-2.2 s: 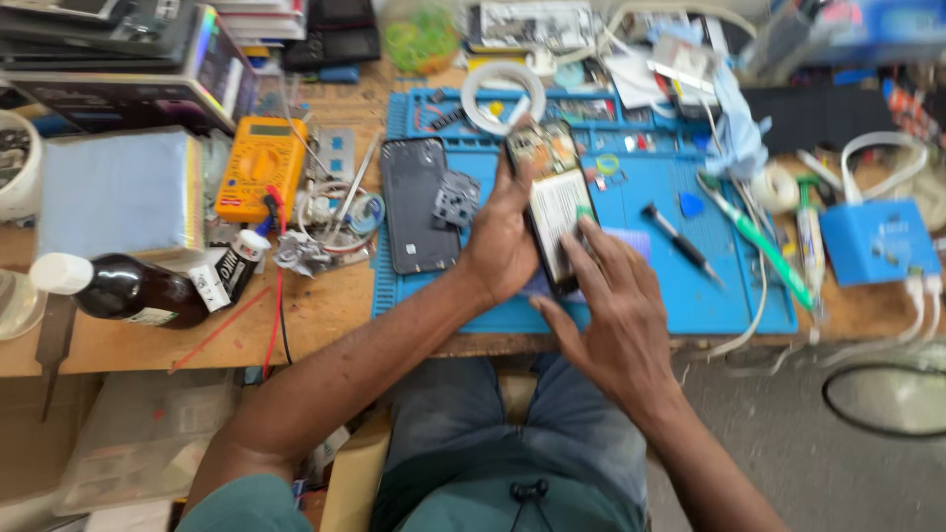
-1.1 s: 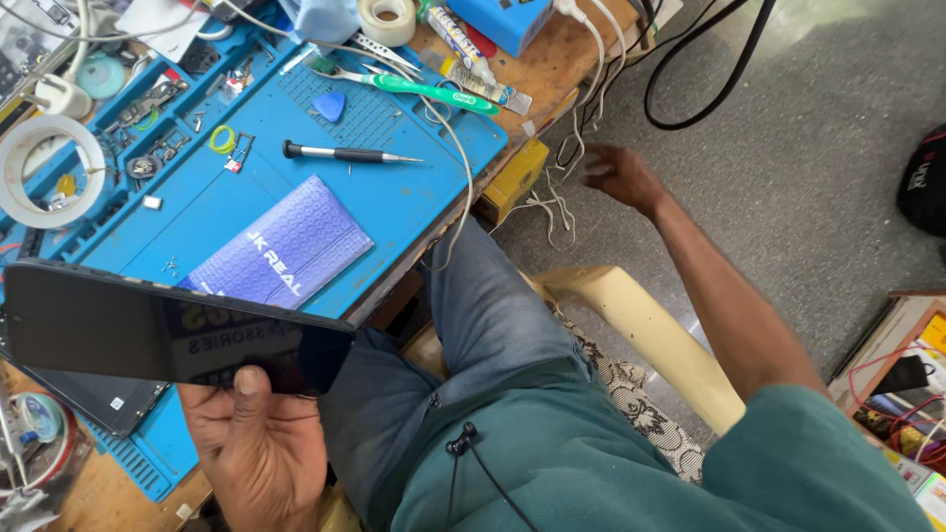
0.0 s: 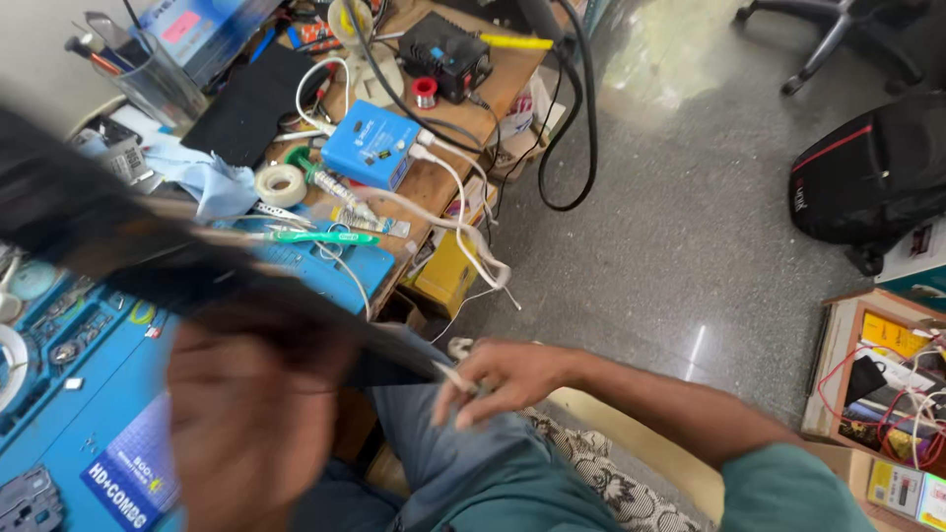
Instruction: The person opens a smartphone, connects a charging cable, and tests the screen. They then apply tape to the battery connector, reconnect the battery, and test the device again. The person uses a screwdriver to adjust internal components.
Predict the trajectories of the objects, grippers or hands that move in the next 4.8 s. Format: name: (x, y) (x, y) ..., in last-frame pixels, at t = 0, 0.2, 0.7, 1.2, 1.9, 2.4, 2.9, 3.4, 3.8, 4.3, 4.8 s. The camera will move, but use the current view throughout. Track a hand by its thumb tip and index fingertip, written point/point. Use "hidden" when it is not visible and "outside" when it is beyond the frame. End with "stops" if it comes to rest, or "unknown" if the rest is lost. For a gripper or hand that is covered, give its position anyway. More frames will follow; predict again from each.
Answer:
black smartphone with open back: (192, 266) (121, 336) (133, 365) (320, 437) outside outside outside outside outside (193, 464) (263, 417)
white multi-head charging cable: (476, 273) (433, 309) (540, 271) (593, 319) (486, 488) outside outside outside outside outside outside
left hand: (253, 361)/(257, 308) (27, 361)/(45, 313) (167, 419)/(166, 364) (326, 472)/(327, 439) outside outside outside outside outside (228, 496)/(177, 441) (291, 477)/(272, 456)
right hand: (463, 422)/(443, 416) (570, 324)/(559, 327) (755, 212)/(746, 191) outside (394, 404)/(364, 390) (359, 531)/(340, 507) outside outside/(332, 525) (345, 514)/(336, 501) (326, 411)/(299, 372) (340, 418)/(321, 397)

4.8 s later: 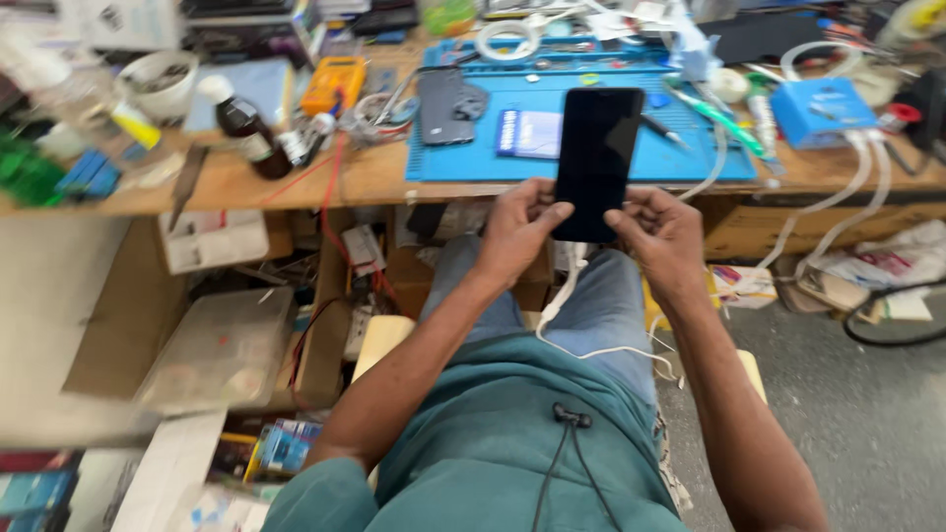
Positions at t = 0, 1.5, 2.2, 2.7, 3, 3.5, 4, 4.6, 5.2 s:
black smartphone with open back: (597, 164) (572, 130) (562, 155) (558, 206) (564, 222) (568, 218) (564, 216) (591, 183) (578, 169)
white multi-head charging cable: (547, 318) (554, 278) (558, 291) (547, 319) (553, 323) (557, 325) (555, 328) (569, 321) (561, 308)
left hand: (577, 200)/(578, 184) (565, 160)/(561, 138) (556, 176)/(554, 170) (543, 192)/(549, 170) (549, 208)/(557, 187) (548, 226)/(555, 207) (544, 229)/(549, 209) (557, 243)/(558, 229) (546, 230)/(550, 220)
right hand: (609, 217)/(612, 198) (582, 153)/(594, 138) (572, 180)/(569, 170) (571, 236)/(570, 229) (573, 240)/(572, 226) (578, 236)/(578, 227) (588, 225)/(576, 219) (599, 226)/(600, 209) (583, 248)/(584, 216)

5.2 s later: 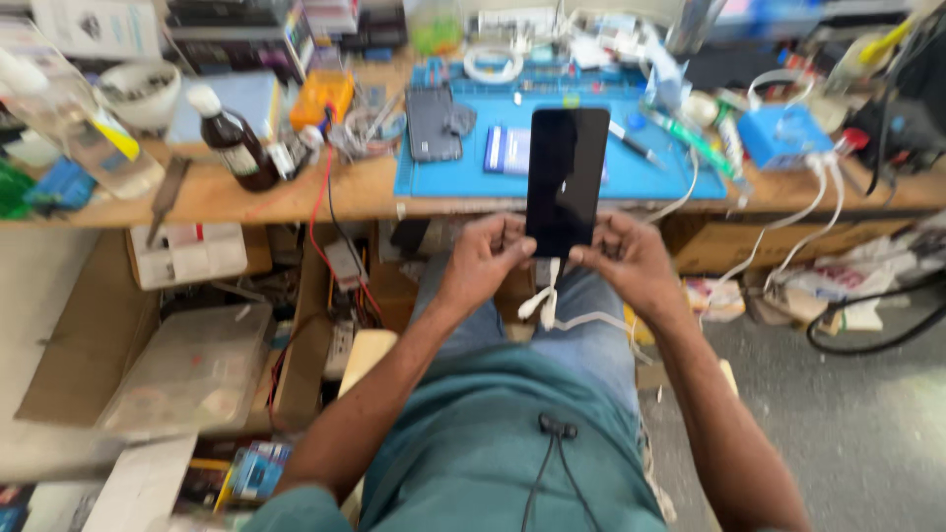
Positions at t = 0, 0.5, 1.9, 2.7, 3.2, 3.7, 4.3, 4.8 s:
black smartphone with open back: (566, 182) (570, 181) (579, 174) (565, 184) (558, 182) (557, 188) stops
black plastic motherboard cover: (460, 120) (460, 120) (439, 115) (431, 124) stops
left hand: (536, 239)/(539, 230) (538, 235)/(539, 222) (440, 73)/(443, 63) (539, 217)/(545, 205) (531, 224)/(536, 208) (540, 224)/(537, 219) (528, 228)/(518, 231) (535, 228)/(539, 213)

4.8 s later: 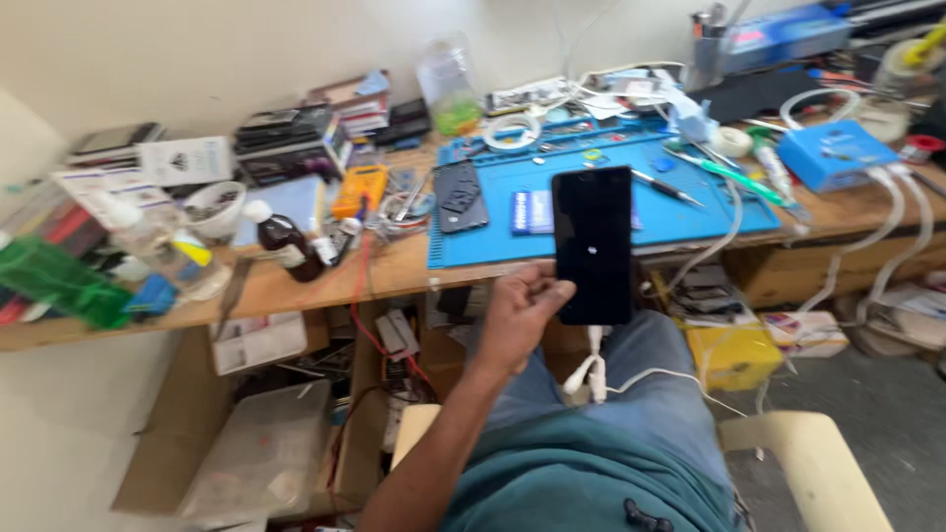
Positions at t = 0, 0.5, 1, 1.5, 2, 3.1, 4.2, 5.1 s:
black smartphone with open back: (593, 245) (598, 236) (586, 251) (587, 185) (575, 205) (574, 213) (622, 182) (598, 226)
white multi-head charging cable: (599, 384) (601, 381) (589, 382) (586, 329) (580, 305) (582, 296) (649, 292) (633, 330)
left hand: (577, 285)/(579, 268) (578, 273)/(583, 260) (570, 284)/(575, 264) (567, 226)/(572, 210) (558, 242)/(561, 232) (555, 237)/(563, 236) (552, 225)/(553, 205) (559, 227)/(545, 189)
right hand: (541, 149)/(527, 82) (811, 153)/(828, 51) (606, 290)/(605, 257) (608, 235)/(606, 206) (599, 249)/(597, 226) (601, 259)/(599, 242) (640, 220)/(646, 197) (622, 235)/(622, 225)

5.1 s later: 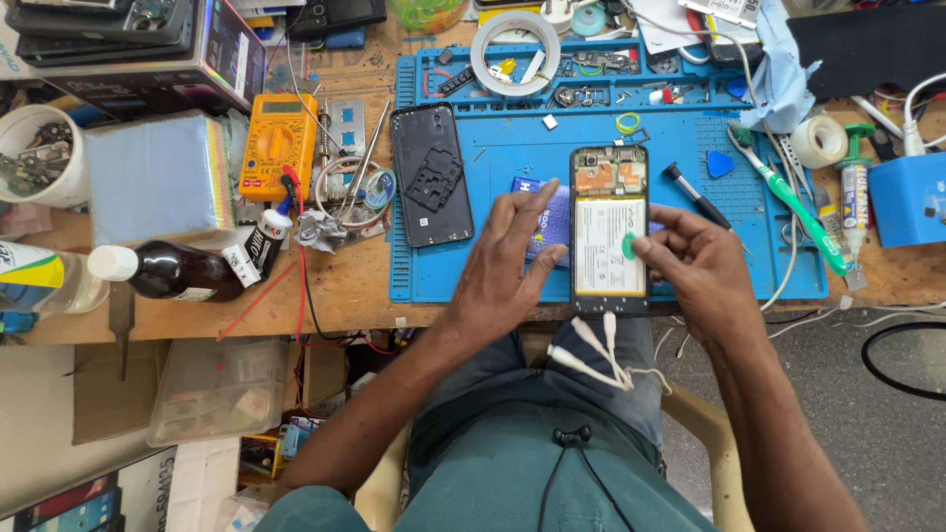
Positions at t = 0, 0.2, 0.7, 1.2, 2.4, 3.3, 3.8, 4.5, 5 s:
black smartphone with open back: (609, 232) (600, 234) (600, 238) (599, 236) (591, 226) stops
white multi-head charging cable: (621, 375) (618, 376) (717, 310) stops
blue-purple bubble wrap packet: (559, 222) (556, 219) (578, 218) stops
small white tape roll: (819, 142) (819, 142) (819, 142) (819, 142) (819, 142) (575, 353) (545, 294) (538, 280) (544, 276)
left hand: (564, 254)/(555, 189) (569, 258)/(565, 200) (579, 263)/(581, 201) (573, 261)/(584, 205) (524, 286)/(521, 243) (553, 348)/(569, 317) (533, 292)/(542, 265) (529, 275)/(535, 253) (532, 275)/(538, 249)
right hand: (635, 246)/(636, 217) (625, 243)/(626, 214) (622, 232)/(613, 208) (601, 239)/(596, 211) (702, 205)/(707, 145) (592, 366)/(579, 343) (569, 317)/(556, 299) (558, 305)/(547, 283) (560, 294)/(546, 275)

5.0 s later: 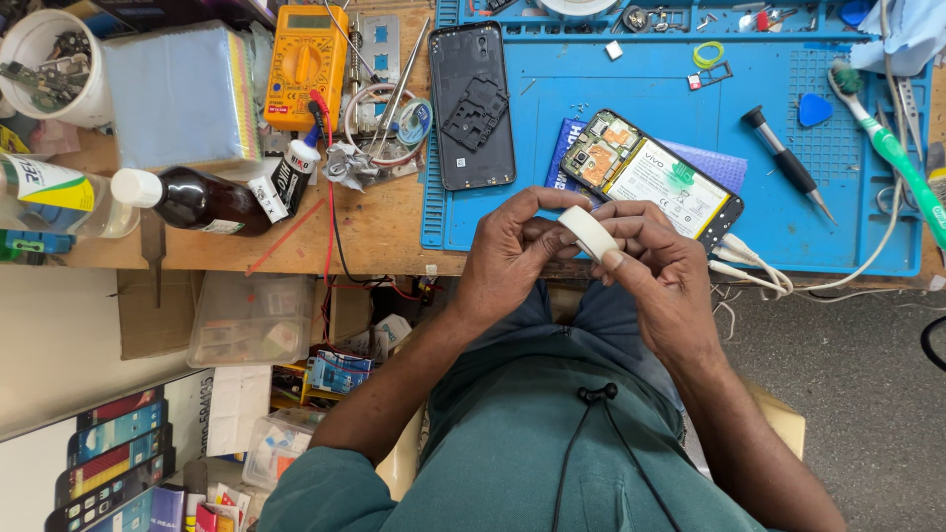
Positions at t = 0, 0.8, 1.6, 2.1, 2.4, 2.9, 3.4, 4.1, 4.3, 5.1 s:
left hand: (575, 232)/(584, 204) (574, 244)/(593, 212) (596, 253)/(611, 190) (580, 253)/(610, 197) (581, 257)/(610, 199) (582, 255)/(612, 208) (571, 259)/(612, 211) stops
right hand: (605, 256)/(591, 234) (609, 255)/(597, 248) (611, 242)/(607, 205) (606, 243)/(601, 219) (603, 247)/(601, 221) (615, 232)/(602, 219) (609, 239)/(603, 225) (614, 245)/(604, 219) (610, 246)/(603, 220) (616, 239)/(605, 220)

